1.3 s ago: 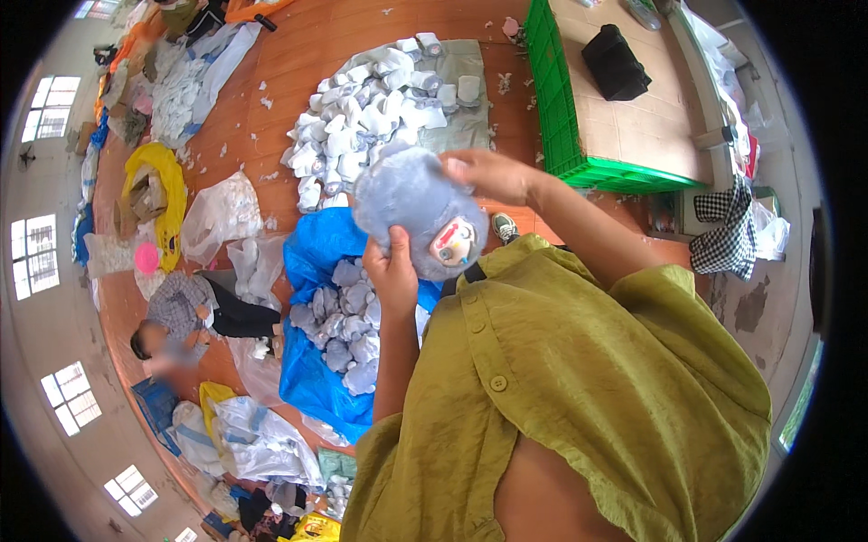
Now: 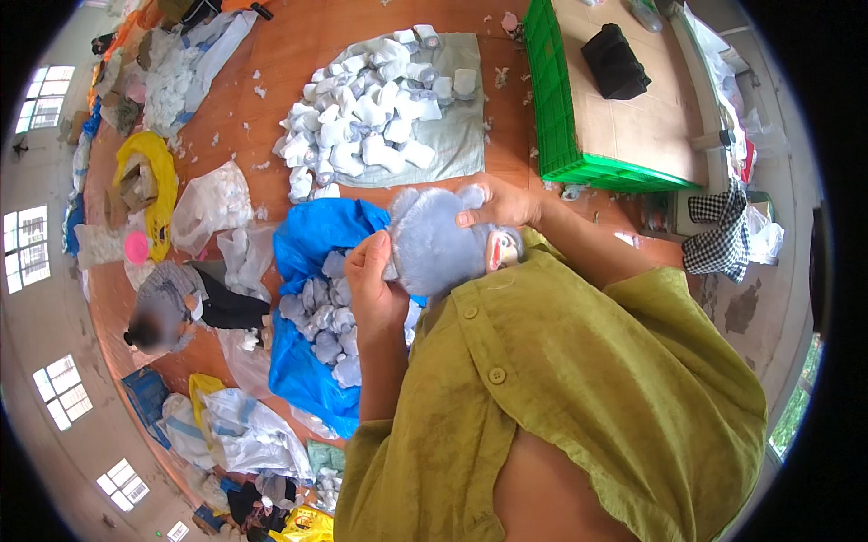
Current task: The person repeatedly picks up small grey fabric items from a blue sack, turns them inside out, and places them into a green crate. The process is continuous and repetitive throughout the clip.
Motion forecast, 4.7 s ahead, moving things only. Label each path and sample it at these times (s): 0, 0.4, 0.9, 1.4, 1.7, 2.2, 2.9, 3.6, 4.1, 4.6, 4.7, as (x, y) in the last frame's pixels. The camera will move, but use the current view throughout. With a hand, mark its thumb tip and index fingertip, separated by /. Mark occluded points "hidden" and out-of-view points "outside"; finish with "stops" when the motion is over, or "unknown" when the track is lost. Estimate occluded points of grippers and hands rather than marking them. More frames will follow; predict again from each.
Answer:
grey plush toy skin with a face: (441, 241) (421, 206) (450, 245) (467, 241) (448, 228) (424, 201) (435, 219) (472, 210) (411, 231) (418, 229) (419, 226)
left hand: (375, 237)/(398, 237) (384, 207)/(396, 191) (450, 229)/(430, 239) (474, 236)/(447, 249) (443, 240)/(425, 231) (435, 236)/(435, 242) (409, 221)/(408, 220) (439, 236)/(421, 224) (372, 257)/(356, 251) (376, 260)/(368, 244) (369, 250)/(360, 238)
right hand: (452, 223)/(444, 215) (442, 197)/(439, 189) (426, 204)/(429, 198) (423, 195)/(449, 204) (446, 143)/(467, 175) (452, 164)/(433, 190) (426, 165)/(422, 165) (382, 201)/(415, 206) (372, 170)/(384, 189) (386, 248)/(372, 230) (382, 243)/(369, 220)

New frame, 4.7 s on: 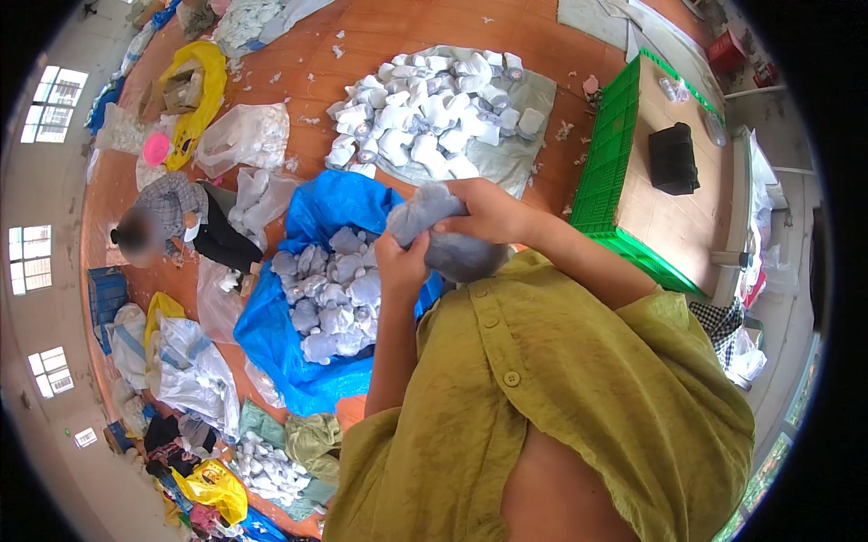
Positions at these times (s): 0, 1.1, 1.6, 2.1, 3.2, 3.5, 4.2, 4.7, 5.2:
grey plush toy skin with a face: (445, 234) (343, 287) (343, 287) (343, 287) hidden hidden hidden hidden hidden
white inside-out plush toy skin: hidden hidden hidden hidden (438, 179) (484, 208) (490, 180) (466, 211) (467, 214)
left hand: (422, 230)/(415, 216) (366, 365)/(372, 363) (420, 332)/(425, 334) (404, 253)/(408, 257) (436, 182)/(434, 182) (467, 215)/(472, 206) (505, 201)/(485, 177) (465, 216)/(463, 203) (461, 219)/(462, 203)
right hand: (443, 228)/(437, 202) (515, 251)/(523, 245) (522, 283)/(527, 278) (537, 285)/(546, 284) (495, 320)/(528, 318) (505, 204)/(524, 190) (487, 159)/(498, 160) (449, 213)/(458, 205) (450, 218)/(456, 206)

